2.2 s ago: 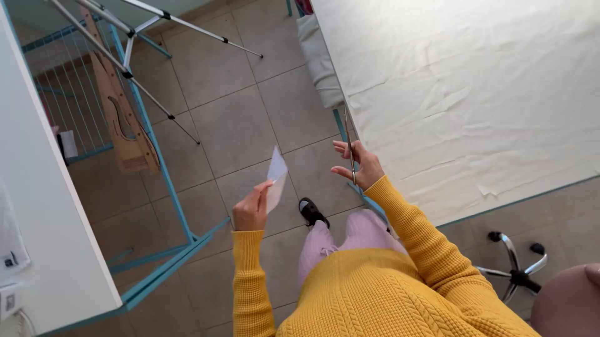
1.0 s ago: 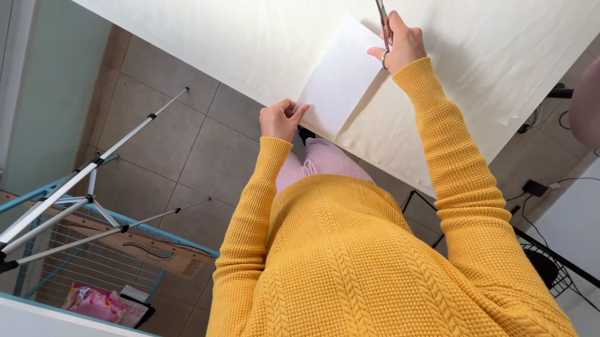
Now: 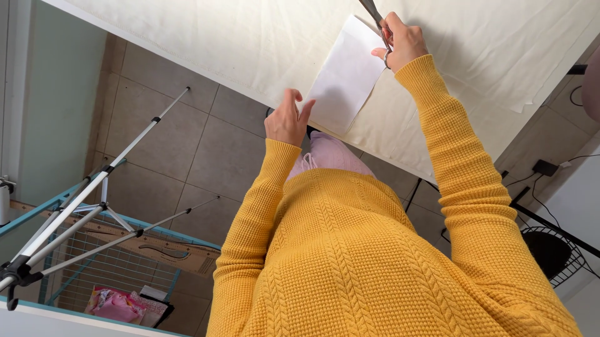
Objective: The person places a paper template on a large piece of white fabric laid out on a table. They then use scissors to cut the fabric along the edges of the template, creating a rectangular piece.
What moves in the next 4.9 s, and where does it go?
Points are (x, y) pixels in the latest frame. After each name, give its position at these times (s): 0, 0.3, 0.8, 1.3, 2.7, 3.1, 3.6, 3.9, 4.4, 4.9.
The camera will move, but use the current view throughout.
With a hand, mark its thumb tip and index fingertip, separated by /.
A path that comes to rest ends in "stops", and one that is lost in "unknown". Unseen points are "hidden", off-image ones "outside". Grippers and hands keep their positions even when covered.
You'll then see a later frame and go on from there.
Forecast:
white paper template: (348, 75) (348, 72) (348, 65) (358, 62) (362, 60) (358, 60) (355, 58) (357, 57) (355, 57) (352, 56)
metal scissors: (380, 24) (381, 25) (379, 22) (436, 56) (437, 65) (433, 64) (420, 55) (412, 47) (405, 41) (400, 38)
left hand: (314, 107)/(297, 105) (334, 112)/(364, 95) (357, 107)/(371, 76) (359, 104)/(372, 74) stops
right hand: (371, 53)/(387, 32) (372, 52)/(389, 33) (372, 52)/(389, 32) (428, 85)/(437, 75) (436, 87)/(444, 82) (431, 88)/(441, 84) (424, 80)/(435, 76) (417, 73)/(425, 68) (405, 67)/(415, 62) (400, 63)/(409, 58)

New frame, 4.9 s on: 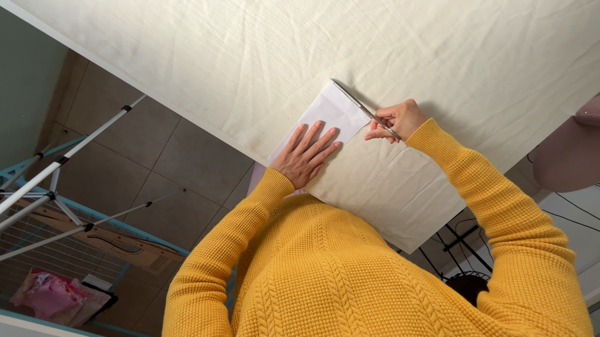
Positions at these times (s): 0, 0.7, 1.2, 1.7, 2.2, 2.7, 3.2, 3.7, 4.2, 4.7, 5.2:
white paper template: (322, 122) (319, 141) stops
metal scissors: (370, 114) (387, 159) (268, 203) (230, 199) (241, 188) (245, 186) (248, 181) (254, 177) (260, 170) (268, 159) (276, 152)
left hand: (326, 166)/(340, 141) (326, 172)/(340, 147) (244, 139)/(267, 128) (241, 134)/(265, 118) stops
right hand: (366, 138)/(376, 134) (378, 185)/(389, 183) (247, 217)/(251, 219) (209, 204)/(211, 209) (217, 191)/(221, 194) (220, 191)/(226, 198) (225, 185)/(228, 190) (229, 180)/(234, 189) (236, 172)/(239, 180) (243, 163)/(247, 169) (252, 155)/(253, 164)

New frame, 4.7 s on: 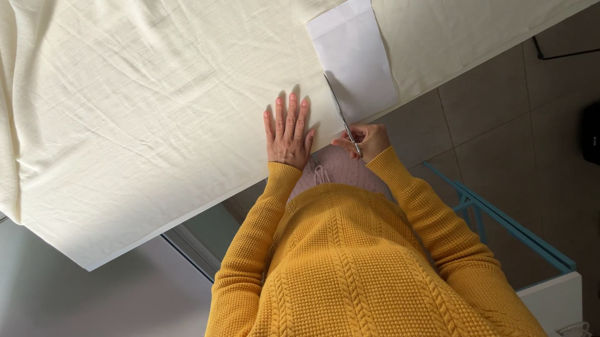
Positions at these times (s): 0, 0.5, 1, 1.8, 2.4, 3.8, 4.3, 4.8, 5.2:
white paper template: (352, 62) (352, 62) (352, 62) (352, 62) (352, 62) (352, 62) (356, 61) (302, 65) (294, 86)
metal scissors: (344, 120) (341, 109) (340, 104) (339, 97) (335, 87) (369, 88) (383, 104) (436, 73) (358, 99)
left hand: (314, 130)/(304, 100) (315, 129)/(304, 100) (316, 130)/(304, 101) (315, 129)/(304, 103) (314, 129)/(304, 103) (318, 81)/(306, 55) (332, 41)/(321, 20) (255, 27)/(248, 21) (262, 58)/(257, 53)
right hand: (333, 143)/(342, 143) (331, 133)/(340, 135) (328, 127)/(340, 131) (327, 118)/(342, 124) (324, 109)/(340, 114) (348, 116)/(358, 113) (369, 121)/(374, 103) (398, 108)/(414, 81) (332, 117)/(348, 113)

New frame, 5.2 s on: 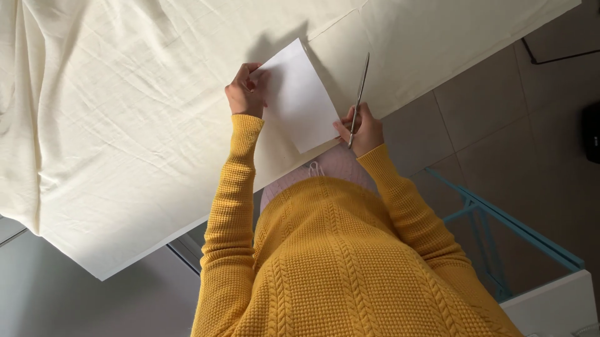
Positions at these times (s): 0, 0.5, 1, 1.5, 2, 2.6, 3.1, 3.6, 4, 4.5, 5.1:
metal scissors: (357, 105) (347, 110) (347, 110) (346, 109) (345, 110) (331, 166) (327, 193) (317, 180) (317, 179) (317, 178) (312, 169)
left hand: (267, 72)/(262, 67) (268, 76)/(259, 63) (269, 76)/(259, 60) (297, 100)/(299, 82) (312, 121)/(316, 94) (312, 121)/(314, 94) (276, 135)/(272, 111) (275, 137)/(270, 112) (275, 136)/(268, 110) (275, 138)/(257, 107) (275, 137)/(255, 107)
right hand: (333, 124)/(349, 119) (333, 130)/(348, 126) (333, 131)/(348, 125) (332, 130)/(347, 122) (333, 131)/(349, 120) (321, 185)/(333, 178) (320, 213)/(325, 209) (307, 198)/(315, 196) (308, 197)/(316, 197) (308, 196)/(316, 196) (304, 188)/(312, 188)

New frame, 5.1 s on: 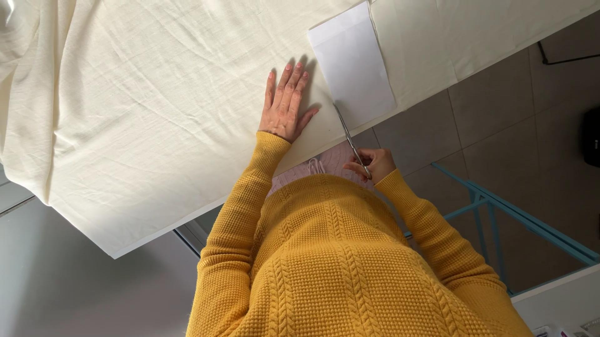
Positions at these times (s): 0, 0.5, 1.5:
metal scissors: (353, 146) (350, 137) (345, 121)
right hand: (343, 165)/(351, 166) (340, 157)/(351, 159) (334, 140)/(344, 144)

